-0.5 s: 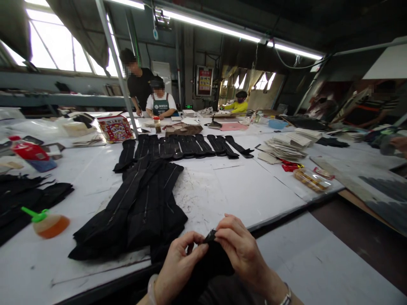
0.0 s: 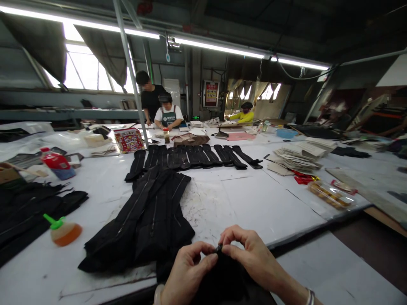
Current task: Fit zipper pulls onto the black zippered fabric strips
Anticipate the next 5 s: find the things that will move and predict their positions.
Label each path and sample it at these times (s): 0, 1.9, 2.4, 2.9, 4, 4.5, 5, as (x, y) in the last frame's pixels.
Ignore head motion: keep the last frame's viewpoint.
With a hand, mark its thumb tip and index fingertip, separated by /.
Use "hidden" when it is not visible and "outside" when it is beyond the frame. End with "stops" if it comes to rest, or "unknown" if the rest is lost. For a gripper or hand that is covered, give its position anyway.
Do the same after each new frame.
black zippered fabric strip: (221, 273) (182, 249) (174, 243) (166, 237) (165, 245) (158, 256) (158, 261)
left hand: (218, 254)/(218, 259) (181, 235)/(173, 246) unknown
right hand: (225, 246)/(226, 251) (188, 238)/(192, 239) unknown

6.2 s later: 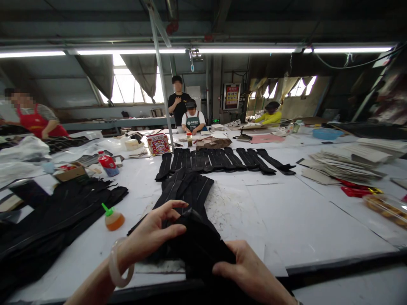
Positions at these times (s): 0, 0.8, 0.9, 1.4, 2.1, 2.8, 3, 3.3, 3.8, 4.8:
black zippered fabric strip: (203, 244) (240, 299) (240, 304) outside (227, 294) (221, 288) (222, 289) (227, 298) (225, 299) (227, 301)
left hand: (184, 226)/(187, 210) (230, 268)/(230, 272) (230, 272)/(230, 276) (226, 278)/(230, 278) (226, 276)/(222, 275) (227, 273)/(221, 271) (226, 275)/(221, 273) (226, 278)/(222, 281) (230, 273)/(221, 281) (236, 286)/(219, 282)
right hand: (219, 271)/(219, 275) outside outside (237, 294)/outside (236, 289)/(234, 300) (239, 292)/(224, 273) (237, 275)/(228, 278) (230, 270)/(229, 275) (225, 275)/(228, 275) (224, 267)/(231, 289)

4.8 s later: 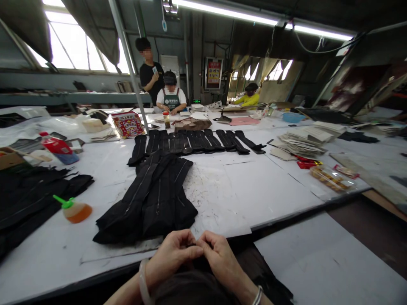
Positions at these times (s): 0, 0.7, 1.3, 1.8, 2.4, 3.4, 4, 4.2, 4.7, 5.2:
black zippered fabric strip: (199, 264) (190, 260) (166, 277) (197, 275) (205, 270) (199, 261) (203, 246) (202, 246) (204, 245) (207, 244)
right hand: (198, 238)/(204, 254) (205, 257)/(208, 260) (176, 290)/(185, 280) (207, 260)/(207, 245) (210, 243)/(213, 246) (202, 237)/(200, 240) (213, 226)/(203, 224) (209, 224)/(201, 228) (208, 221)/(205, 228) (209, 222)/(207, 226)

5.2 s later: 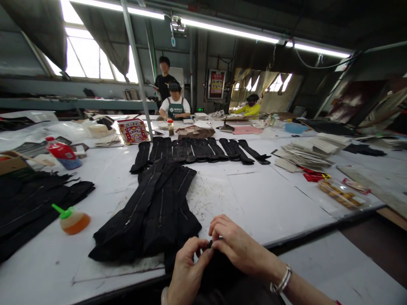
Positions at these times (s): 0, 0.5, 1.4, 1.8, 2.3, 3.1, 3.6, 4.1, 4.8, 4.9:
black zippered fabric strip: (215, 268) (209, 263) (210, 267) (210, 270) (204, 270) (183, 273) (181, 276) (175, 280) (174, 280) (174, 273)
left hand: (212, 248)/(212, 250) (207, 243)/(206, 244) (207, 246)/(207, 248) (208, 249)/(209, 252) (201, 246)/(193, 255) (176, 248)/(171, 260) (178, 250)/(173, 260) (173, 248)/(170, 258) (180, 246)/(176, 256) (175, 234)/(170, 244)
right hand: (217, 241)/(215, 247) (217, 241)/(210, 237) (217, 246)/(213, 244) (217, 242)/(215, 247) (209, 244)/(208, 245) (194, 243)/(197, 253) (190, 244)/(194, 252) (190, 256)/(191, 256) (185, 274)/(192, 230) (182, 272)/(185, 246)

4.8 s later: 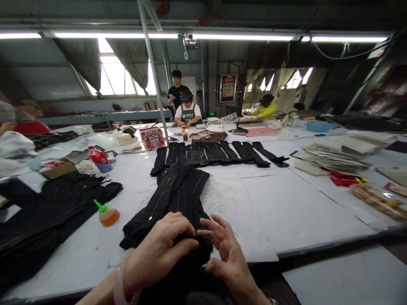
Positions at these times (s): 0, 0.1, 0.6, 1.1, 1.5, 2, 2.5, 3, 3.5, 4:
black zippered fabric strip: (191, 267) (191, 260) (220, 252) (241, 280) (233, 283) (228, 278) (226, 264) (223, 264) (225, 264) (227, 271)
left hand: (195, 239)/(192, 248) (191, 226)/(187, 234) (209, 233)/(210, 216) (237, 247)/(239, 248) (237, 253)/(243, 252) (231, 252)/(238, 253) (231, 246)/(227, 248) (230, 248)/(226, 247) (226, 250)/(225, 250) (227, 250)/(225, 254)
right hand: (200, 263)/(206, 227) (198, 262)/(200, 240) (242, 253)/(244, 267) (270, 286)/(271, 300) (252, 276)/(248, 286) (240, 259)/(246, 280) (243, 256)/(240, 254) (244, 266)/(230, 252) (238, 244)/(232, 250) (231, 247)/(227, 249)

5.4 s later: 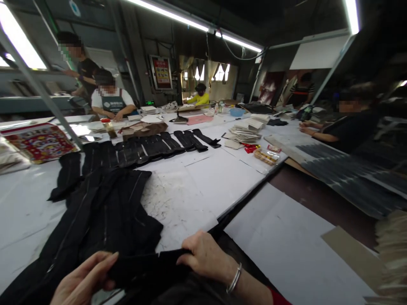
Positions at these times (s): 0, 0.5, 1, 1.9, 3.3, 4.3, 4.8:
black zippered fabric strip: (156, 266) (75, 289) (124, 236) (83, 241) stops
bunch of black zippered fabric strips: (105, 158) (105, 158) (105, 158) (105, 158) (96, 156) (144, 137) (197, 183)
right hand: (174, 261)/(188, 264) (153, 285)/(165, 281) (131, 228)/(132, 227) (155, 171)/(153, 164) (117, 161)/(118, 159) (165, 128)/(164, 132) (223, 180)/(216, 181)

